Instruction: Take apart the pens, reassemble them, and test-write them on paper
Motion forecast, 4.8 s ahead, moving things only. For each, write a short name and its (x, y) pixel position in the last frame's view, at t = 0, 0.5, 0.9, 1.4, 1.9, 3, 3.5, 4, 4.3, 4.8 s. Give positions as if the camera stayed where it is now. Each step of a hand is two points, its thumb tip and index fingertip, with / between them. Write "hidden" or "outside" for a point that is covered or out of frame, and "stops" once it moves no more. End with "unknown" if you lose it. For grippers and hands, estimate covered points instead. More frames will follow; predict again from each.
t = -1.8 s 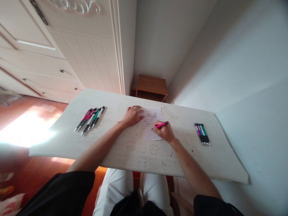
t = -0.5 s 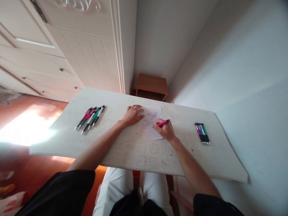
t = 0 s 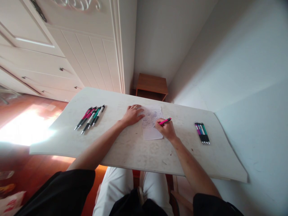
pink pen with black grip: (164, 122) (164, 123) (165, 122) (170, 119) (176, 116) (193, 139) (223, 140) (212, 131) (209, 132) (208, 132)
right hand: (157, 124)/(157, 127) (157, 124)/(156, 127) (158, 123)/(157, 127) (163, 120)/(162, 122) (173, 113)/(168, 112) (205, 131)/(190, 129) (216, 138)/(220, 132) (212, 132)/(210, 132) (209, 131)/(207, 132) (208, 130)/(206, 131)

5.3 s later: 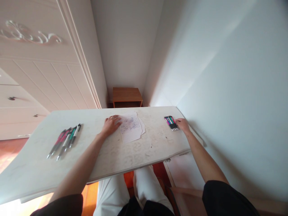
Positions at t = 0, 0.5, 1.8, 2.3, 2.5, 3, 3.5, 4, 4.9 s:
white pen barrel with black end: (66, 141) (66, 141) (55, 149) (72, 158) (110, 167) (138, 175) (133, 170) (131, 169) (132, 161)
left hand: (121, 122)/(121, 119) (120, 121)/(120, 116) (49, 161)/(51, 161) (64, 165)/(66, 159) (100, 160)/(100, 156) (142, 166)/(141, 161) (134, 173)/(134, 165) (133, 173)/(132, 164) (127, 162)/(127, 164)
right hand: (176, 121)/(174, 121) (162, 127)/(160, 128) (150, 141)/(148, 141) (151, 141)/(148, 141) (151, 142)/(148, 141) (139, 172)/(137, 168) (150, 160)/(144, 159) (151, 151)/(150, 161) (150, 149)/(152, 158)

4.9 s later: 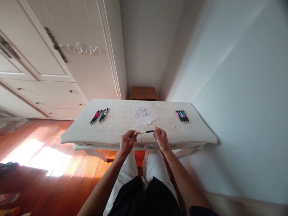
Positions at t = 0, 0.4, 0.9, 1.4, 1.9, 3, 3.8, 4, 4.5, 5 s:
white pen barrel with black end: (141, 133) (142, 134) (145, 132) (140, 132) (140, 131) (132, 124) stops
black pen grip with ink refill: hidden hidden hidden hidden (150, 130) (141, 123) (141, 125) stops
left hand: (137, 133)/(137, 135) (136, 130)/(136, 141) (139, 134)/(138, 133) (132, 129)/(133, 138) (134, 131)/(135, 133) (126, 124)/(127, 130) stops
right hand: (156, 127)/(157, 136) (157, 129)/(157, 137) (160, 128)/(160, 136) (155, 130)/(153, 134) (155, 128)/(153, 133) (164, 118)/(162, 117) (164, 118)/(161, 116) (164, 118)/(161, 116) stops

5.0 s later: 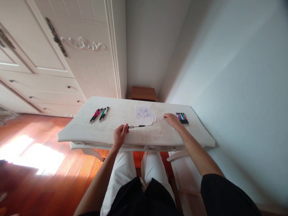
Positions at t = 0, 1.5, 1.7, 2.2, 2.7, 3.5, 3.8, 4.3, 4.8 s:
left hand: (127, 125)/(128, 132) (127, 125)/(128, 132) (127, 125)/(129, 128) (131, 130)/(132, 129) (129, 128)/(130, 131) (132, 130)/(131, 126) (132, 130)/(131, 131) (132, 130)/(132, 128) (133, 131)/(131, 126)
right hand: (166, 119)/(164, 118) (144, 126)/(143, 129) (144, 126)/(143, 129) (145, 127)/(145, 129) (145, 129)/(144, 131) (146, 127)/(146, 131) stops

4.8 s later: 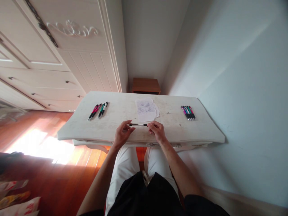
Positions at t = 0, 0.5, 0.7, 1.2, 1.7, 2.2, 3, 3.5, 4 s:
white pen barrel with black end: (137, 124) (137, 125) (137, 125) (137, 125) (137, 126) (136, 124) (136, 124) (129, 121) (129, 121)
black pen grip with ink refill: (146, 125) (146, 124) (146, 125) (145, 125) (145, 125) (145, 125) (146, 124) (148, 122) (152, 120)
left hand: (134, 128)/(131, 122) (133, 127)/(130, 122) (133, 127)/(131, 124) (130, 125)/(130, 132) (131, 126)/(132, 131) (134, 127)/(131, 121) (128, 124)/(129, 124) (125, 123)/(124, 120) (124, 122)/(124, 120)
right hand: (148, 124)/(149, 128) (149, 124)/(149, 128) (149, 124)/(149, 128) (148, 125)/(149, 128) (148, 124)/(149, 128) (149, 124)/(149, 128) (150, 123)/(150, 127) (152, 122)/(152, 126) (157, 121)/(156, 124)

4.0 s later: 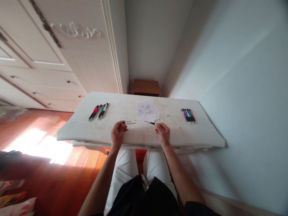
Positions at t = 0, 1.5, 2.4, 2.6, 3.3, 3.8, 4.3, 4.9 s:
white pen barrel with black end: (129, 123) (131, 123) (130, 122) (129, 122) (135, 126) (137, 128) stops
black pen grip with ink refill: (152, 123) (168, 121) stops
left hand: (124, 124)/(124, 122) (126, 125)/(126, 122) (127, 126)/(126, 123) (128, 127)/(126, 124) (130, 129)/(129, 126) (131, 129)/(130, 127) (133, 131)/(132, 129) (132, 131)/(132, 129)
right hand: (157, 124)/(156, 127) (171, 124)/(171, 123) (132, 130)/(131, 130) (136, 128)/(134, 130) (146, 126)/(146, 123) (144, 127)/(145, 125) stops

